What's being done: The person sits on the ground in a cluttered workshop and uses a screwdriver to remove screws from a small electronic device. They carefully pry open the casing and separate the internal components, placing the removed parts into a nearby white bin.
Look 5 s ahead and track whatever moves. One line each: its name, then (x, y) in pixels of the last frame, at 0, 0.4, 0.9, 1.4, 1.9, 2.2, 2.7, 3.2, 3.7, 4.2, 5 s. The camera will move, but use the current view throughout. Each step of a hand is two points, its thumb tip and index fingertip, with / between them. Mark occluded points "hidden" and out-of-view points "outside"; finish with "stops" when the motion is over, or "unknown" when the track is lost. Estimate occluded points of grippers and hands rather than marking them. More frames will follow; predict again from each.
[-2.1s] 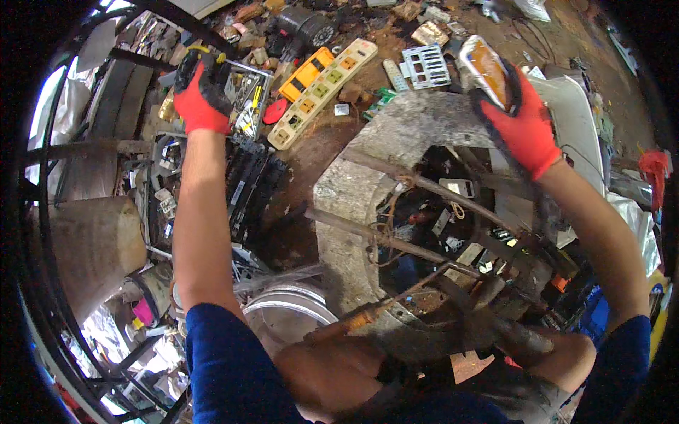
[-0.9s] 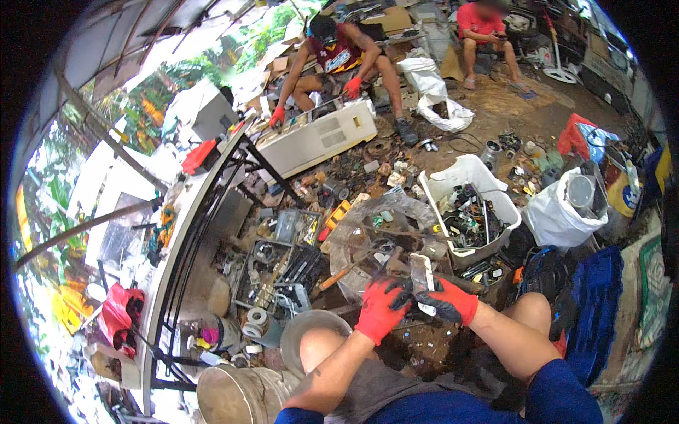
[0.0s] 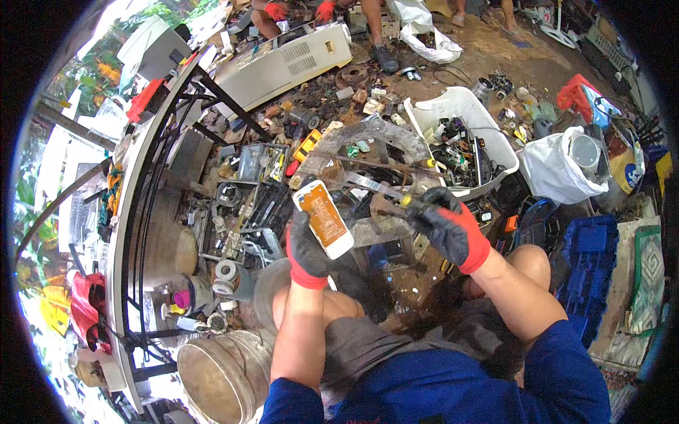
white phone with orange-brown back: (324, 219) (337, 214) (338, 216) (339, 215) (348, 220) (354, 227) (362, 230) (360, 233) (362, 230) (370, 238) (369, 238)
screwdriver with black and yellow handle: (406, 200) (389, 235) (393, 237) (394, 237) (407, 238) (410, 239) (417, 243) (415, 241) (421, 242) (421, 257) (414, 250)
left hand: (304, 216)/(319, 197) (341, 220)/(332, 201) (341, 218)/(336, 202) (346, 223)/(336, 203) (360, 229)/(338, 203) (369, 236)/(344, 209) (377, 243)/(353, 214) (371, 244)/(351, 216) (373, 236)/(359, 205) (378, 249)/(370, 215) (379, 245)/(371, 213)
right hand: (429, 209)/(422, 199) (405, 255)/(401, 228) (409, 255)/(403, 232) (411, 254)/(404, 233) (421, 244)/(413, 255) (418, 250)/(418, 233) (423, 245)/(425, 233) (424, 257)/(424, 232) (433, 249)/(414, 242) (424, 264)/(417, 265) (429, 272)/(419, 251)

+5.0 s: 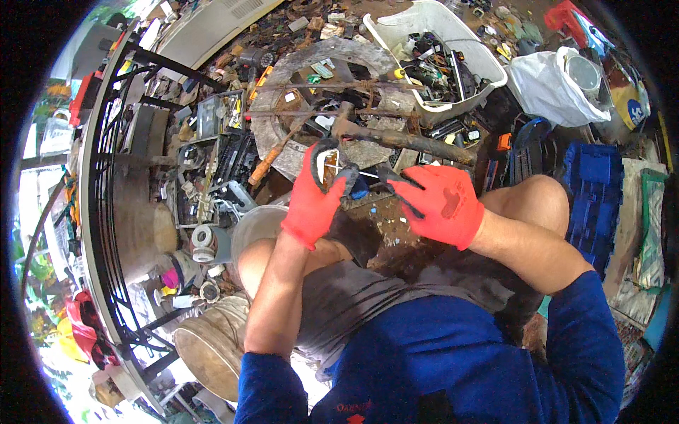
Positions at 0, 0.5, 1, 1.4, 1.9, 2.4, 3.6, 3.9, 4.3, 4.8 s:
white phone with orange-brown back: (329, 173) (329, 171) (327, 173) (326, 173) (322, 173) (307, 174) (315, 178) (321, 182) (323, 184) (321, 188)
screwdriver with black and yellow handle: (386, 180) (393, 167) (391, 171) (392, 171) (391, 164) (379, 187) (386, 183) (392, 189) (392, 192) (386, 197)
left hand: (343, 179)/(326, 142) (346, 175)/(329, 143) (343, 177)/(321, 146) (341, 176)/(315, 145) (331, 155)/(330, 148) (262, 151)/(298, 136) (280, 151)/(316, 143) (293, 150)/(329, 146) (299, 154)/(333, 151) (298, 156)/(328, 155)
right hand: (409, 205)/(391, 180) (404, 177)/(405, 160) (399, 188)/(403, 164) (401, 192)/(400, 164) (404, 178)/(395, 153) (393, 205)/(382, 173) (403, 194)/(389, 169) (412, 199)/(400, 192) (403, 209)/(393, 198) (399, 215)/(395, 191)

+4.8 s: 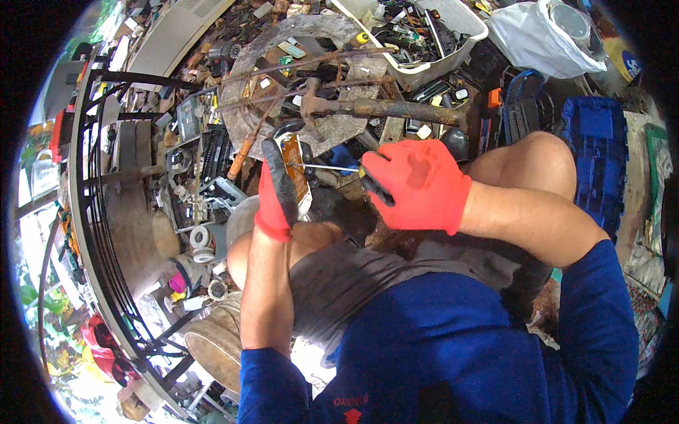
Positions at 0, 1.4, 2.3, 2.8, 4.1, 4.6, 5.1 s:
white phone with orange-brown back: (295, 172) (305, 178) (311, 177) (306, 174) (297, 173) stops
screwdriver with black and yellow handle: (362, 172) (371, 173) (376, 156) (374, 161) (370, 161) (367, 163) (360, 149)
left hand: (265, 143)/(298, 135) (277, 149)/(311, 141) (282, 145)/(320, 140) (275, 143)/(311, 134) (262, 147)/(295, 126) (260, 145)/(294, 131) (258, 144)/(288, 126)
right hand: (379, 190)/(370, 164) (387, 180)/(372, 169) (388, 169)/(375, 131) (383, 175)/(372, 146) (382, 159)/(387, 154) (390, 184)/(377, 152) (391, 168)/(364, 140)

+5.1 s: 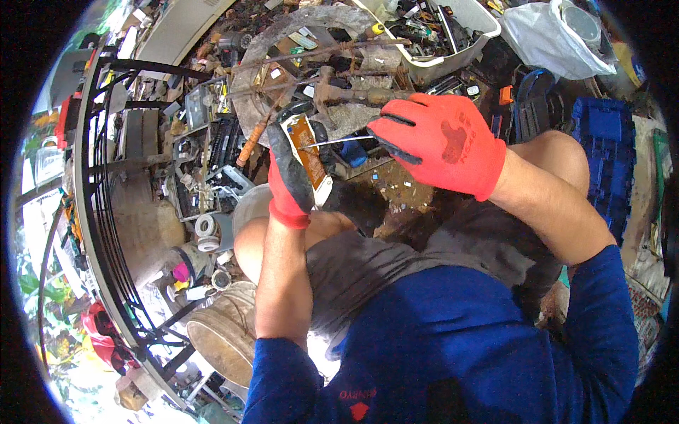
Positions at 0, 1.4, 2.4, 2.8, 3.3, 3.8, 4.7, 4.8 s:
white phone with orange-brown back: (308, 158) (317, 158) (328, 154) (341, 153) (342, 153) (349, 155) (360, 175) (360, 176)
left hand: (270, 128)/(301, 112) (282, 127)/(313, 120) (300, 119)/(330, 119) (319, 120)/(345, 116) (317, 120)/(346, 113) (315, 118)/(358, 119) (325, 123)/(373, 131) (326, 124)/(372, 132)
right hand: (405, 156)/(380, 126) (409, 155)/(399, 118) (396, 146)/(384, 120) (394, 133)/(387, 114) (383, 149)/(376, 126) (383, 141)/(375, 120) (362, 159)/(353, 134) (361, 159)/(352, 133)

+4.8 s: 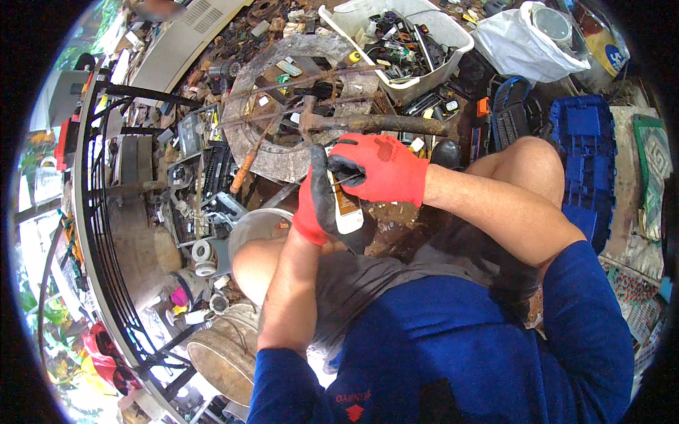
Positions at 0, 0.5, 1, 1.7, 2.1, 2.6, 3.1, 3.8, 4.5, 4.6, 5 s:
white phone with orange-brown back: (344, 199) (341, 198) (344, 189) (339, 192) (337, 188) (336, 189) (338, 195) (331, 166) (268, 179) (267, 181) (267, 172)
left hand: (310, 152)/(352, 157) (310, 153)/(351, 153) (318, 154)/(352, 149) (325, 159)/(345, 145) (311, 152)/(350, 155) (318, 162)/(342, 150) (311, 156)/(341, 146) (350, 163)/(334, 140) (264, 164)/(255, 154) (265, 166)/(252, 153) (277, 168)/(252, 146)
right hand: (343, 184)/(333, 160) (345, 184)/(333, 160) (345, 182)/(335, 158) (346, 178)/(334, 156) (346, 177)/(335, 155) (345, 180)/(334, 158) (345, 180)/(333, 157) (364, 163)/(356, 145) (373, 180)/(352, 151) (376, 179)/(355, 148) (370, 182)/(346, 150)

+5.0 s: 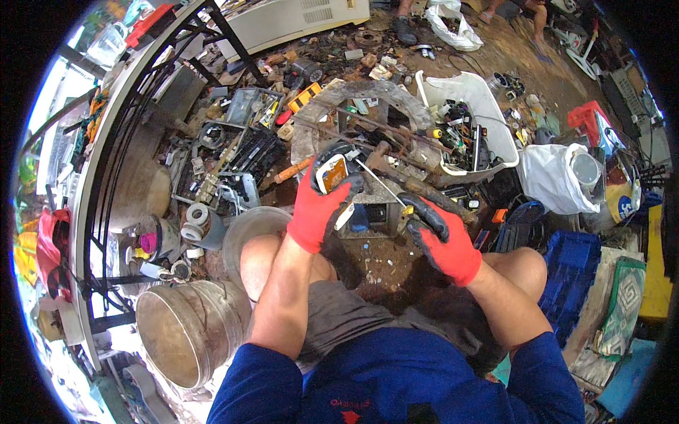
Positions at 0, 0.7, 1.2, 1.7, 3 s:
white phone with orange-brown back: (335, 183) (340, 188) (341, 187) (349, 189) (354, 185)
screwdriver with black and yellow handle: (408, 210) (396, 229) (399, 231) (407, 235) (413, 219)
left hand: (347, 185)/(334, 155) (357, 191)/(348, 159) (354, 190)/(346, 159) (358, 190)/(359, 166) (365, 186)/(362, 164)
right hand: (416, 235)/(410, 203) (409, 249)/(400, 219) (411, 245)/(397, 229) (425, 233)/(422, 253) (422, 229)/(421, 220)

